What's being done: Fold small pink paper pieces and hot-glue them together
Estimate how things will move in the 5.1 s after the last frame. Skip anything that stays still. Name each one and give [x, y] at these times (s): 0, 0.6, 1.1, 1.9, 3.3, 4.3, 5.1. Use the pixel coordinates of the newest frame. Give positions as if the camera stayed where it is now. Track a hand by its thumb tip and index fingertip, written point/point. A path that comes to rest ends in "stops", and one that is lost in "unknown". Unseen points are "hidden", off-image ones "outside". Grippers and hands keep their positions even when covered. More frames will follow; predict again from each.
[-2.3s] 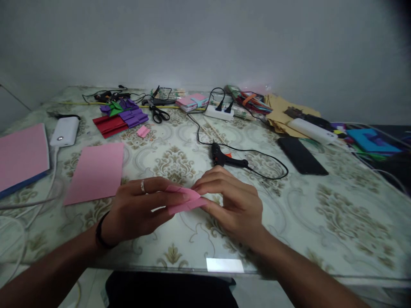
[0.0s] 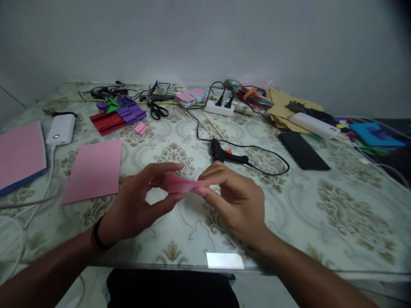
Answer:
folded pink paper piece: [184, 184] [183, 175] [182, 178] [186, 177] [185, 191] [180, 188] [178, 184]
left hand: [180, 192]/[181, 169] [184, 191]/[178, 188] [180, 185]/[178, 201] [181, 185]/[178, 202] [183, 200]/[174, 210] [164, 188]/[188, 174] [175, 188]/[178, 186]
right hand: [195, 188]/[197, 191] [187, 182]/[192, 188] [181, 187]/[186, 192] [182, 186]/[185, 192] [182, 203]/[189, 202] [190, 184]/[193, 179] [190, 187]/[187, 188]

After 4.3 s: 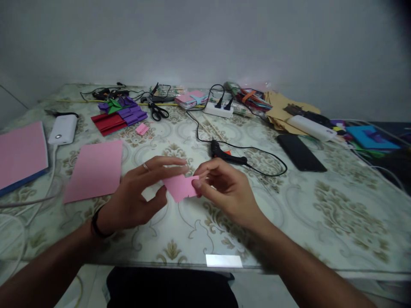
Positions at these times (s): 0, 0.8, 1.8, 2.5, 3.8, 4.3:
folded pink paper piece: [181, 187] [179, 184] [175, 196] [178, 187] [183, 194] [178, 188]
left hand: [165, 187]/[189, 173] [176, 187]/[179, 185] [178, 193]/[180, 200] [169, 184]/[172, 190] [177, 191]/[181, 194] [168, 185]/[171, 193]
right hand: [191, 183]/[194, 178] [191, 186]/[187, 187] [185, 193]/[187, 200] [194, 187]/[194, 186] [189, 191]/[189, 196] [194, 188]/[195, 193]

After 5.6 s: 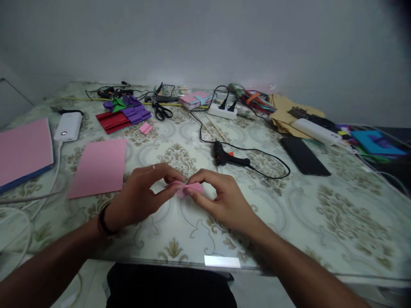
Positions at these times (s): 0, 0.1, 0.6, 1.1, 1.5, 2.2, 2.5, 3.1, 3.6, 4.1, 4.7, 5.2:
folded pink paper piece: [187, 188] [187, 189] [183, 195] [185, 188] [187, 190] [191, 181] [192, 179] [190, 188] [190, 193] [180, 189] [184, 185] [184, 186]
left hand: [179, 185]/[182, 183] [180, 187]/[184, 185] [178, 194]/[177, 198] [181, 188]/[181, 192] [179, 188]/[177, 192] [184, 185]/[172, 186] [174, 180]/[176, 184] [171, 185]/[177, 194] [173, 189]/[180, 197] [178, 183]/[189, 186] [179, 186]/[185, 179] [175, 177]/[182, 176]
right hand: [187, 189]/[187, 189] [187, 191]/[187, 190] [194, 197]/[193, 197] [190, 191]/[193, 180] [188, 191]/[189, 193] [192, 181]/[189, 184] [192, 182]/[186, 171] [196, 173]/[190, 180] [187, 194]/[182, 187] [189, 188]/[187, 191] [197, 184]/[189, 190] [198, 182]/[192, 182]

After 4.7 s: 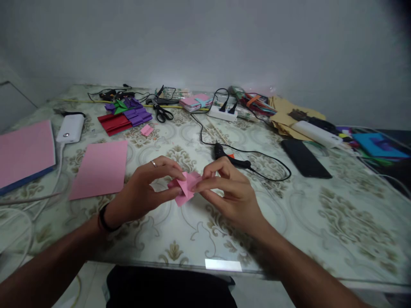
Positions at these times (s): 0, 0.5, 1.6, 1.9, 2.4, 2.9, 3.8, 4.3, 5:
left hand: [180, 188]/[185, 181] [176, 178]/[183, 178] [176, 181]/[181, 186] [175, 179]/[180, 184] [179, 184]/[179, 181] [178, 180]/[177, 181] [181, 187]/[183, 185] [186, 196]/[193, 193] [183, 189]/[184, 191]
right hand: [198, 186]/[190, 192] [199, 184]/[193, 184] [198, 192]/[195, 182] [199, 198]/[196, 188] [195, 186]/[187, 180] [192, 187]/[186, 184] [192, 188]/[188, 183] [193, 193]/[190, 191] [194, 190]/[192, 192]

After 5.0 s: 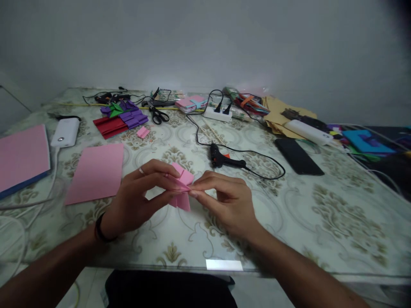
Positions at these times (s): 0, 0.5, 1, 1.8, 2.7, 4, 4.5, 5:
folded pink paper piece: [181, 186] [182, 186] [180, 185] [186, 199] [185, 188] [181, 189] [184, 195] [182, 196]
left hand: [178, 190]/[179, 193] [177, 192]/[183, 192] [178, 187]/[176, 192] [179, 194]/[179, 196] [173, 185]/[172, 184] [179, 184]/[179, 187] [180, 192]/[183, 192] [181, 199]/[184, 201]
right hand: [190, 191]/[188, 193] [185, 190]/[183, 187] [182, 192]/[185, 170] [188, 193]/[191, 166] [189, 188]/[192, 191] [187, 196]/[184, 193] [190, 197]/[185, 194] [186, 196]/[187, 201]

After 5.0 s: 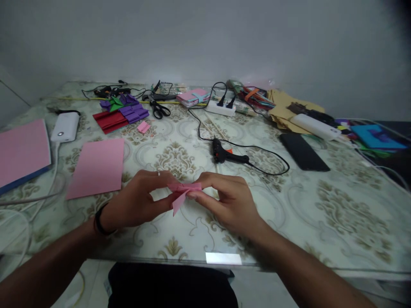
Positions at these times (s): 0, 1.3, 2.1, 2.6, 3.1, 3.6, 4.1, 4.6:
folded pink paper piece: [183, 192] [185, 186] [185, 183] [186, 179] [191, 177] [190, 181] [183, 183] [178, 185]
left hand: [183, 195]/[186, 196] [182, 185]/[181, 193] [181, 182]/[176, 194] [180, 181]/[171, 193] [174, 175]/[174, 182] [180, 183]/[181, 178] [181, 187]/[179, 191] unknown
right hand: [187, 192]/[188, 196] [187, 189]/[197, 196] [187, 184]/[198, 192] [185, 184]/[191, 192] [191, 179]/[195, 188] [191, 187]/[190, 188] [190, 186]/[194, 185] [187, 181]/[186, 182]

